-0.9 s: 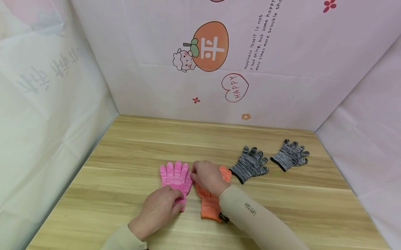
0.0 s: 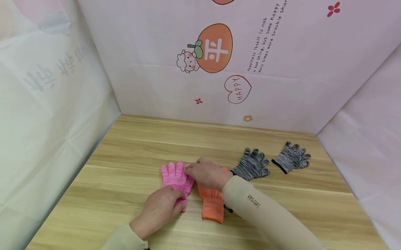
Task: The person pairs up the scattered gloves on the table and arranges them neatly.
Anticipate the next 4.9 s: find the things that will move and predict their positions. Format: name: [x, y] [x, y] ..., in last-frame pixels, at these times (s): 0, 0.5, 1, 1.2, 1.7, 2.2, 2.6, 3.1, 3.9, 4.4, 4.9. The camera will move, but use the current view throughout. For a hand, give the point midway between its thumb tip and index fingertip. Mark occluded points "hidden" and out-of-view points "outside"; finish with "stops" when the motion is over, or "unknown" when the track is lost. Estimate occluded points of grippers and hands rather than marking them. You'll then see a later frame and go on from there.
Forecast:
right hand: [193, 174] [191, 173] [185, 173] [185, 173] [178, 175] [173, 179] [175, 189] [173, 188] [175, 176] [197, 177] [194, 186]

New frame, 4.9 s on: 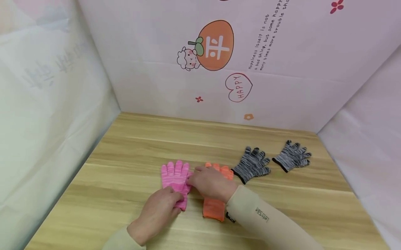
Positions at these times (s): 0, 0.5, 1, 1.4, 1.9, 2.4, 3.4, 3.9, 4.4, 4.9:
right hand: [195, 185] [193, 188] [193, 188] [197, 187] [202, 185] [206, 184] [228, 176] [258, 162] [271, 161] [264, 179]

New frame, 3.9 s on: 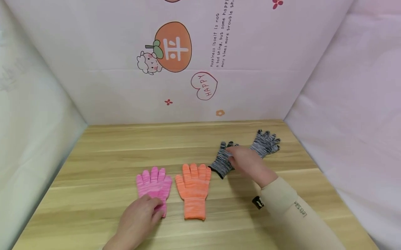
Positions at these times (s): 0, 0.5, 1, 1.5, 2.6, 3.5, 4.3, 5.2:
grey and black knit glove: [224, 160] [224, 160] [224, 160] [225, 159] [226, 157] [230, 162] [230, 170] [232, 179]
right hand: [231, 155] [243, 153] [238, 171] [231, 175] [234, 171] [242, 176] [245, 184] [250, 193]

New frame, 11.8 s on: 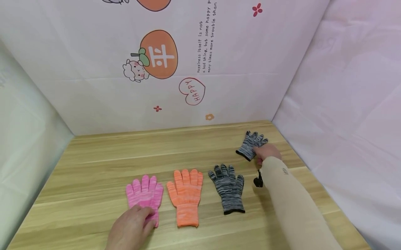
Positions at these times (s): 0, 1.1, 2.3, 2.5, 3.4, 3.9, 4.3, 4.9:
grey and black knit glove: [251, 146] [251, 146] [254, 148] [255, 148] [256, 149] [256, 150] [254, 152] [251, 155]
left hand: [160, 219] [160, 219] [161, 219] [161, 219] [161, 219] [161, 218] [168, 209] [200, 192]

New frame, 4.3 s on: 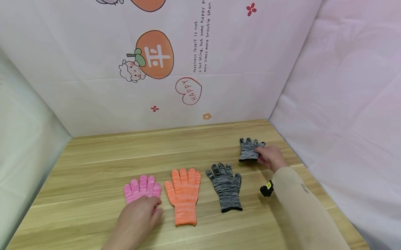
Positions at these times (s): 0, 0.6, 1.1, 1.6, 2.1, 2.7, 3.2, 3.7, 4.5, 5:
grey and black knit glove: [251, 150] [247, 153] [245, 157] [242, 160] [234, 167] [230, 172] [229, 177] [228, 180] [228, 185] [227, 185]
left hand: [166, 208] [197, 190] [218, 182] [225, 181] [227, 176] [224, 173] [224, 175] [224, 181] [225, 189] [225, 192]
right hand: [260, 152] [258, 153] [257, 157] [252, 158] [243, 164] [239, 170] [238, 175] [237, 180] [237, 186] [237, 187]

